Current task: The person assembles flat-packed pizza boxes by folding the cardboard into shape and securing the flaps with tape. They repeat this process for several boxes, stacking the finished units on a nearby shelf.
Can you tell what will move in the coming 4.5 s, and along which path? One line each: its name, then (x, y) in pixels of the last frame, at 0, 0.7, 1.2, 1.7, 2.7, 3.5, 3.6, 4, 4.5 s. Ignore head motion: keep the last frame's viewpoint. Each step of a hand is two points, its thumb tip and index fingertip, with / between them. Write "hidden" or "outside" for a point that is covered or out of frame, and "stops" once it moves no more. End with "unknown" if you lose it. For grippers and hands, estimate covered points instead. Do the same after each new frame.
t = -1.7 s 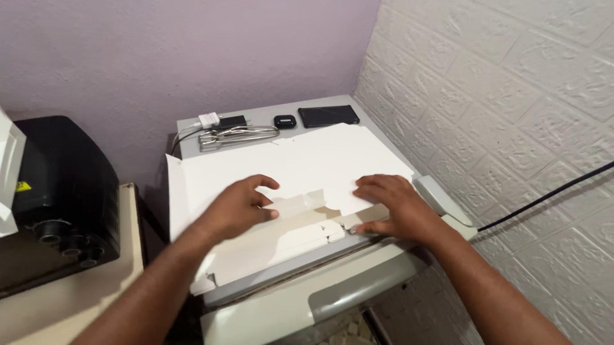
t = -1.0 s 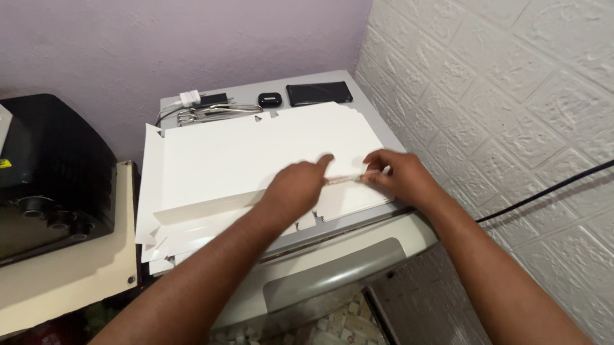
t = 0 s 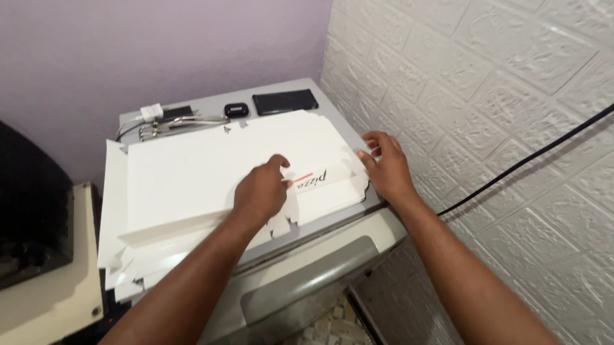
white cardboard pizza box: (245, 174) (246, 185) (242, 188) (244, 184) (240, 184) (237, 184) (240, 188) (234, 191) (244, 192)
left hand: (290, 184)/(283, 169) (279, 156)/(268, 126) (260, 147)/(261, 122) (254, 136)/(261, 128) (253, 166)/(257, 128) (238, 169)/(232, 132) (236, 172)/(232, 136) (170, 154)/(162, 103) (164, 164)/(177, 128)
right hand: (358, 153)/(366, 137) (349, 164)/(352, 149) (334, 166)/(342, 136) (278, 144)/(272, 131) (266, 175)/(283, 142) (261, 176)/(275, 145) (264, 178)/(275, 148) (271, 133)/(277, 129) (216, 154)/(204, 135)

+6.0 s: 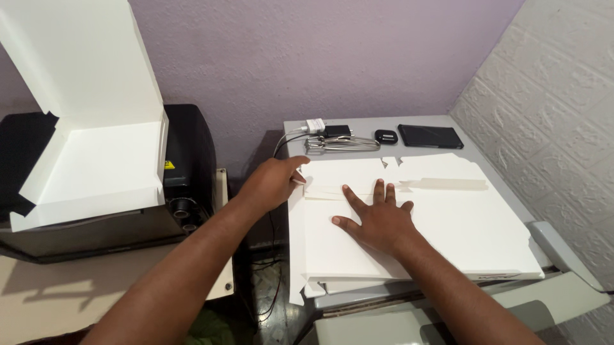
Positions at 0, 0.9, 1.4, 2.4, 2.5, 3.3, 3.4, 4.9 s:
white cardboard pizza box: (408, 228) (407, 214) (410, 213) (413, 214) (417, 211) (410, 208) (412, 208) (416, 206)
left hand: (295, 185)/(307, 159) (291, 267)/(274, 262) (302, 250)/(296, 243) (414, 250)/(407, 250) (415, 250)/(408, 248) (414, 249)/(415, 245) (414, 250)/(414, 245) (362, 172)/(369, 168)
right hand: (334, 223)/(345, 188) (362, 256)/(360, 244) (358, 252)/(358, 242) (454, 262)/(457, 253) (453, 259)/(451, 251) (460, 266)/(463, 250) (462, 269)/(467, 251) (404, 164)/(394, 160)

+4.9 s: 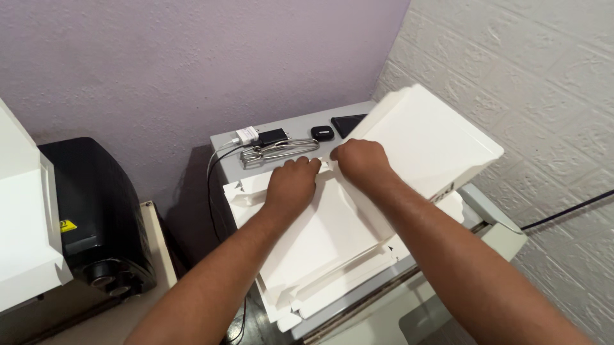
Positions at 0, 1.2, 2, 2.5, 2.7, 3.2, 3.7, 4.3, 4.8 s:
white cardboard pizza box: (365, 196) (360, 198) (334, 167) (82, 184) (10, 218) outside outside (2, 190) (2, 190)
left hand: (307, 176)/(312, 170) (313, 172)/(308, 166) (208, 266)/(219, 259) outside outside outside outside outside (170, 282)/(178, 267)
right hand: (345, 158)/(334, 157) (329, 158)/(314, 160) (419, 179)/(410, 194) (114, 139)/(142, 140) outside/(30, 111) outside (20, 284)/outside outside (328, 195)/(320, 179)

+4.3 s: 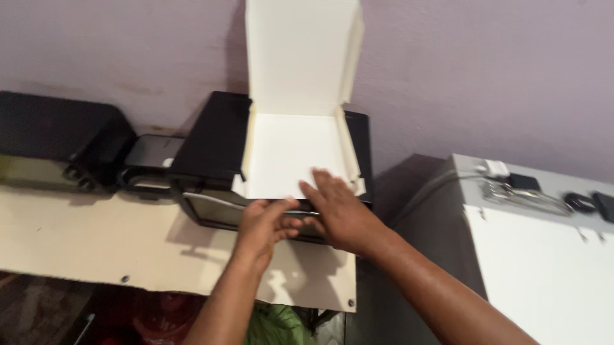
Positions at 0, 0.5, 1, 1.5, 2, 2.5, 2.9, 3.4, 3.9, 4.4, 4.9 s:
white cardboard pizza box: (552, 278) (552, 278) (584, 310) (600, 313) (592, 308) outside (545, 301) (544, 306) (546, 296) (602, 308) (521, 284)
left hand: (285, 199)/(287, 201) (403, 265)/(397, 254) (504, 303)/(467, 263) (513, 304)/(476, 258) outside/(613, 296) outside outside outside outside outside/(605, 294) (570, 324)/(567, 277)
right hand: (305, 219)/(300, 181) (593, 282)/(587, 261) outside outside outside outside (607, 316)/(607, 287) (585, 275)/(590, 258) outside outside outside/(595, 334)

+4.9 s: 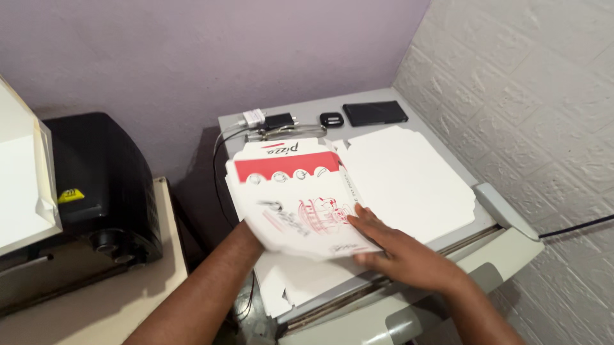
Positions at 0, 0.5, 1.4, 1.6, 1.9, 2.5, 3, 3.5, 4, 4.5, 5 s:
white cardboard pizza box: (307, 206) (306, 219) (372, 184) (393, 165) (397, 191) (384, 197) (380, 196) (386, 202) (372, 198) (352, 196) (365, 196)
left hand: (326, 226)/(322, 186) (325, 225)/(322, 193) (309, 196)/(295, 179) (271, 193)/(221, 180) (288, 218)/(270, 207) (283, 222)/(268, 195) (307, 194)/(276, 173) (298, 230)/(282, 205) (259, 216)/(246, 189) (309, 258)/(304, 258) (315, 258)/(290, 232)
right hand: (364, 255)/(354, 221) (311, 217)/(326, 176) (410, 204)/(402, 225) (458, 194)/(427, 198) (480, 192)/(459, 182) (343, 243)/(351, 188) (350, 251)/(349, 191) (351, 253)/(351, 193) (375, 244)/(362, 228) (361, 238)/(357, 229) (377, 222)/(383, 198)

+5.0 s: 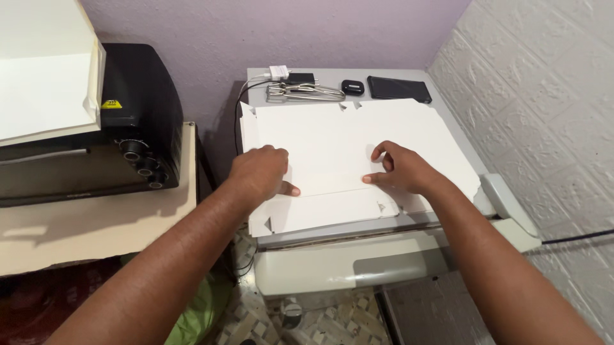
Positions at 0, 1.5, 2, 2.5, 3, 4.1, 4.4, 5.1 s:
white cardboard pizza box: (357, 153) (367, 150) (373, 142) (359, 145) (366, 146) (387, 141) (356, 155) (354, 162)
left hand: (297, 198)/(280, 172) (352, 186)/(347, 179) (361, 173)/(352, 168) (358, 182)/(351, 175) (361, 182)/(354, 179) (377, 175)/(367, 173) (381, 132)/(383, 107) (372, 123)/(376, 120)
right hand: (365, 183)/(377, 164) (378, 181)/(391, 178) (442, 192)/(441, 175) (439, 173)/(442, 168) (389, 180)/(407, 136) (522, 119)/(482, 129) (450, 146)/(444, 133) (406, 148)/(408, 102)

